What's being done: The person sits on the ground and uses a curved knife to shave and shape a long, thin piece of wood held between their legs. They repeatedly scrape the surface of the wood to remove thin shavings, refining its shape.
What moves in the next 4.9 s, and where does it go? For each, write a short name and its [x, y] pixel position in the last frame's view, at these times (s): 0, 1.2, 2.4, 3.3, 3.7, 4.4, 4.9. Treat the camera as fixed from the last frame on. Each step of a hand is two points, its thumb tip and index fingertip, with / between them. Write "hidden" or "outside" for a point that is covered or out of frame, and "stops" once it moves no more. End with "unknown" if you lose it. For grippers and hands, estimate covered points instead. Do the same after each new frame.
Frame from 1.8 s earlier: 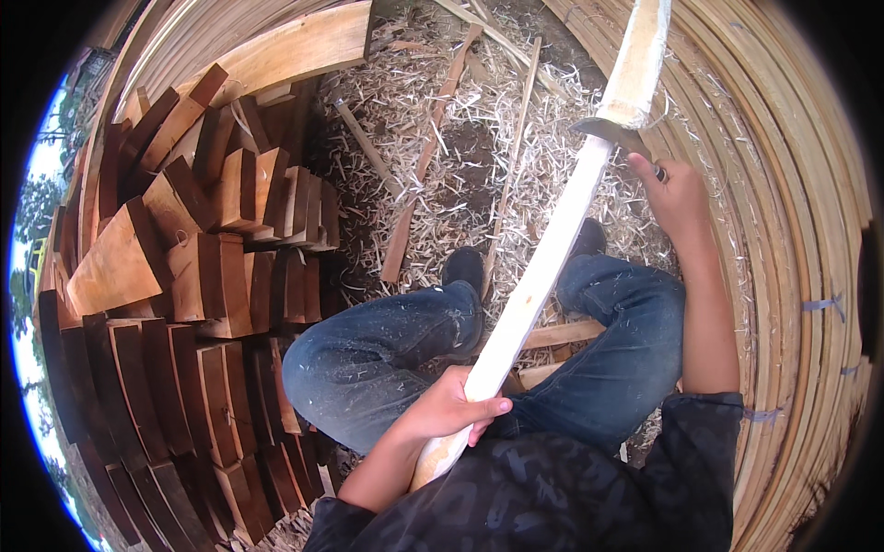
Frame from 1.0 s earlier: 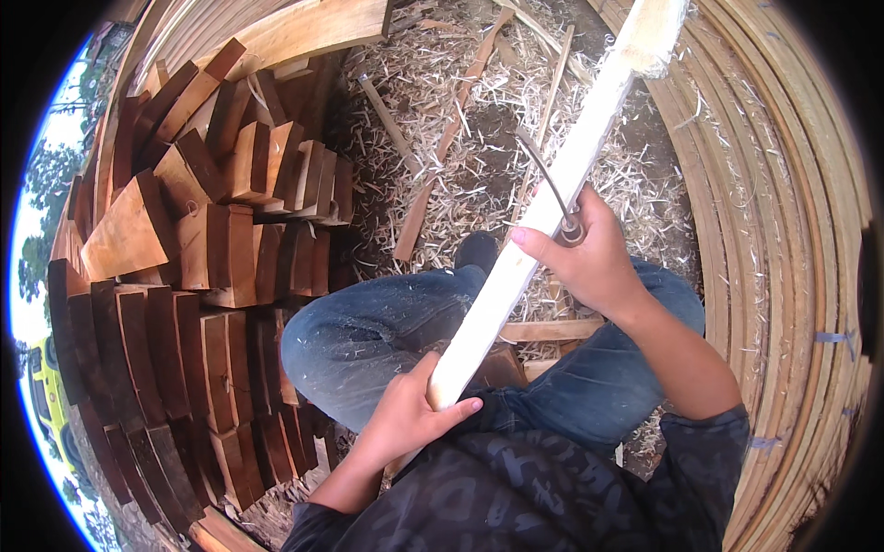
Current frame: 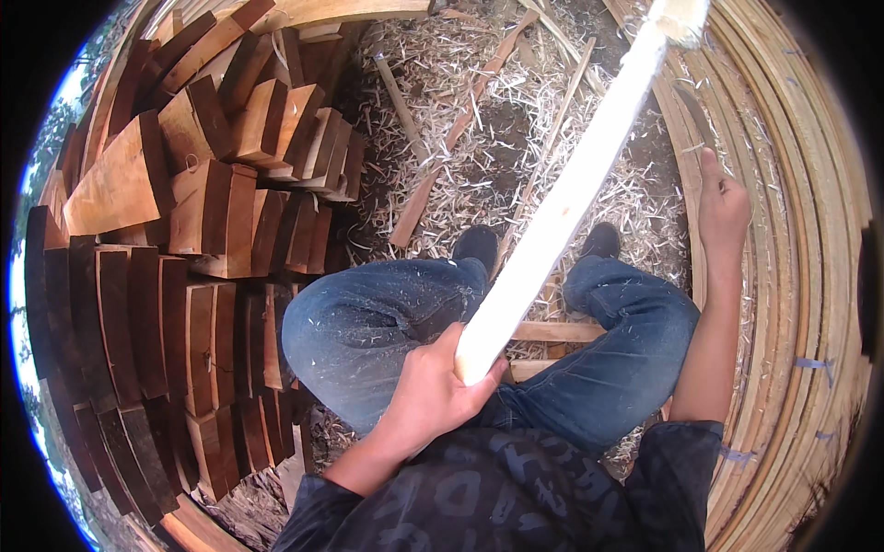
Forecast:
long pale wooden stick: [569, 197] [569, 169] [582, 196] [526, 222] [503, 271] [510, 273] [498, 263]
curved knife: [699, 124] [544, 263] [695, 126] [657, 135] [488, 368] [514, 324] [584, 207]
left hand: [498, 363]/[472, 343] [488, 354]/[463, 333] [470, 385]/[471, 351] [436, 420]/[437, 392] [431, 433]/[408, 419] [439, 422]/[419, 413] [445, 414]/[420, 406]
right hand: [680, 155]/[687, 201] [549, 285]/[606, 273] [676, 151]/[683, 195] [640, 176]/[660, 217] [495, 376]/[552, 349] [515, 333]/[568, 317] [570, 251]/[607, 269]

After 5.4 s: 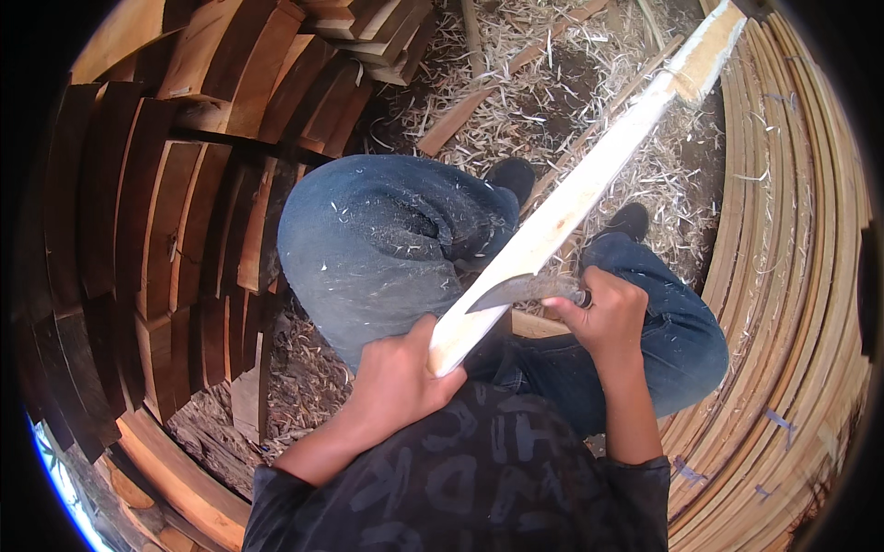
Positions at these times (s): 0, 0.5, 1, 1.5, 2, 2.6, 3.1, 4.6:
long pale wooden stick: [566, 210] [576, 214] [575, 226] [564, 227] [565, 233] [563, 233] [562, 241] [538, 216]
curved knife: [536, 287] [526, 324] [670, 216] [611, 218] [512, 324] [618, 264] [620, 227] [612, 197]
left hand: [457, 364]/[435, 340] [446, 368]/[439, 342] [446, 372]/[438, 341] [453, 364]/[440, 340] [465, 364]/[438, 340] [455, 372]/[443, 338] [451, 375]/[441, 343] [434, 373]/[438, 336]
right hand: [548, 291]/[597, 293] [539, 330]/[588, 326] [657, 232]/[656, 257] [590, 239]/[608, 260] [514, 339]/[561, 335] [611, 280]/[626, 287] [612, 248]/[626, 269] [596, 225]/[606, 253]

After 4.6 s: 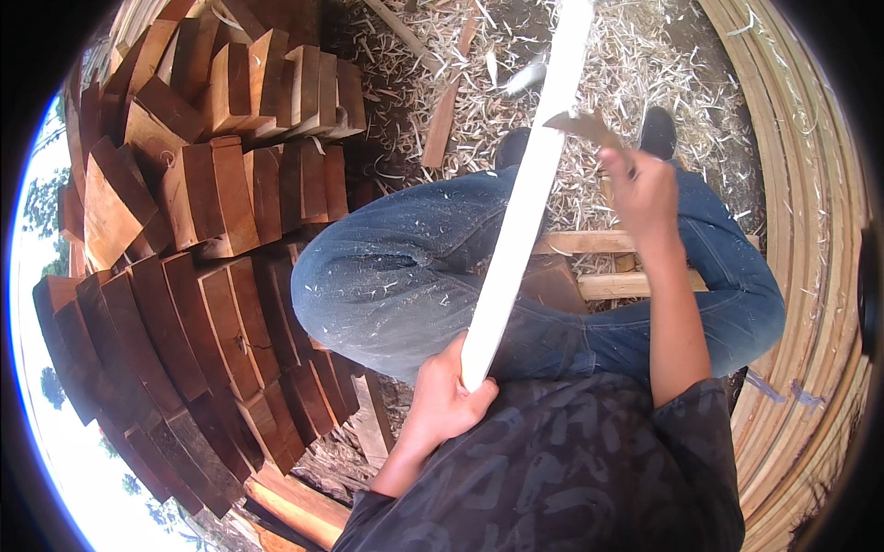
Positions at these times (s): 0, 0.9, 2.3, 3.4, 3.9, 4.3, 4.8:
long pale wooden stick: [532, 188] [528, 178] [576, 177] [583, 142] [607, 161] [587, 163] [594, 153]
curved knife: [594, 131] [546, 276] [563, 253] [590, 162] [649, 116] [639, 128] [741, 84]
left hand: [484, 377]/[481, 340] [478, 385]/[480, 358] [497, 390]/[485, 379] [497, 381]/[491, 375] [505, 388]/[500, 380] [482, 391]/[481, 380] [467, 396]/[466, 385]
right hand: [584, 171]/[623, 191] [559, 280]/[606, 265] [580, 263]/[629, 260] [604, 196]/[637, 198] [637, 154]/[662, 163] [643, 162]/[667, 168] [744, 108]/[728, 130]

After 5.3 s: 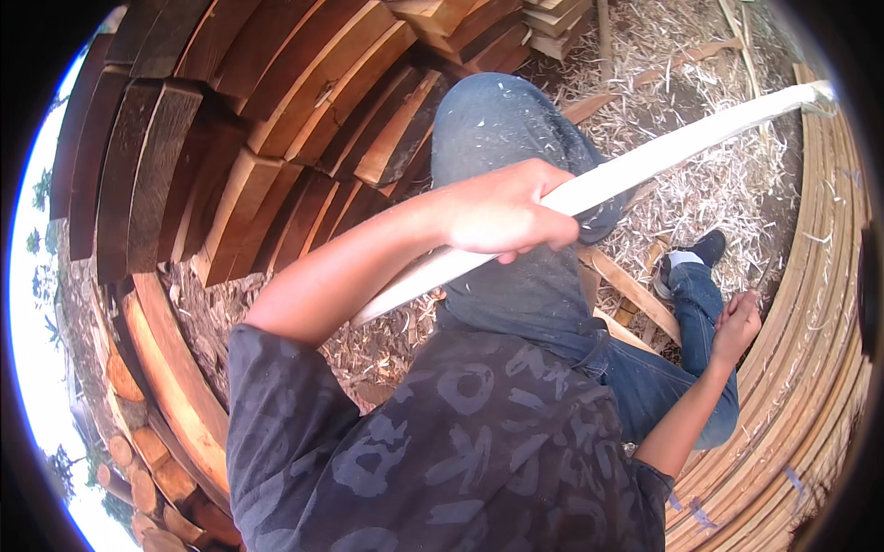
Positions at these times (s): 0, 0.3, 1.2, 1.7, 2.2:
long pale wooden stick: [628, 170] [635, 190] [645, 217] [630, 219] [631, 219]
curved knife: hidden hidden [628, 237] [662, 206] [674, 225]
left hand: [563, 244]/[562, 236] [554, 250]/[562, 235] [433, 305]/[442, 296] [439, 293]/[441, 288] [442, 286]/[438, 282]
right hand: [755, 291]/[733, 309] [726, 286]/[710, 310] [654, 245]/[668, 265] [664, 230]/[669, 249] [672, 249]/[678, 260]

